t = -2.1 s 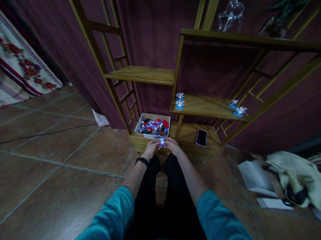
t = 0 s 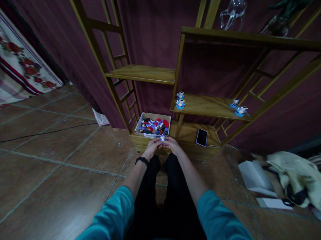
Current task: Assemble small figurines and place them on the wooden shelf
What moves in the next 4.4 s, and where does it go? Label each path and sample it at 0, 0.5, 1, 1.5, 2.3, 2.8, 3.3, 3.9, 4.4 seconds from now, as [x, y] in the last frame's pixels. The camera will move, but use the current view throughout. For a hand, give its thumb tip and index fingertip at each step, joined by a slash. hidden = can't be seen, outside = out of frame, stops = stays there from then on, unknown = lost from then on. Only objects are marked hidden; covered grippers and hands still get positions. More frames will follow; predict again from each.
small white figurine with purple base: [163, 139] [163, 139] [162, 139] [162, 139] [158, 141] [158, 145] [158, 143] [160, 140] [161, 141]
left hand: [163, 142]/[162, 140] [163, 142]/[162, 140] [163, 143]/[163, 140] [163, 143]/[163, 141] [160, 144]/[161, 143] [161, 148]/[161, 147] [161, 145]/[160, 145] [162, 143]/[162, 143] [162, 142]/[162, 142]
right hand: [163, 141]/[164, 139] [162, 142]/[163, 140] [162, 142]/[163, 140] [162, 142]/[162, 140] [159, 143]/[160, 141] [158, 147]/[160, 144] [157, 145]/[159, 143] [159, 143]/[160, 141] [161, 142]/[162, 140]

